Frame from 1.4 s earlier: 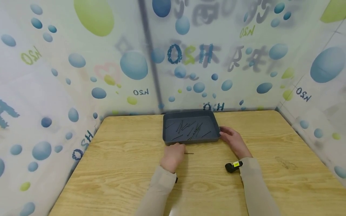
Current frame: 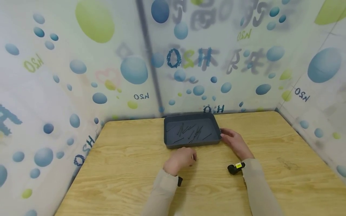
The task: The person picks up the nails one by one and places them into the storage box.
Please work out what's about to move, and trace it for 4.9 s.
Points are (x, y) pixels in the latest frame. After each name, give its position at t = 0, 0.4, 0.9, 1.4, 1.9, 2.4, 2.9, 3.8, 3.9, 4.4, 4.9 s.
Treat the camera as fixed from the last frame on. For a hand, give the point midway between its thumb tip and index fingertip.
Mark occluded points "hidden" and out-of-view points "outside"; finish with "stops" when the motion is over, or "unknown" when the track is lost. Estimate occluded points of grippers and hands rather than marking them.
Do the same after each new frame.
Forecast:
thin black nail: hidden hidden (196, 160) (199, 149) hidden hidden hidden hidden hidden hidden hidden
left hand: (192, 162) (195, 166) (196, 162) (199, 150) (204, 136) (203, 135) (208, 136) (206, 134) (206, 134) stops

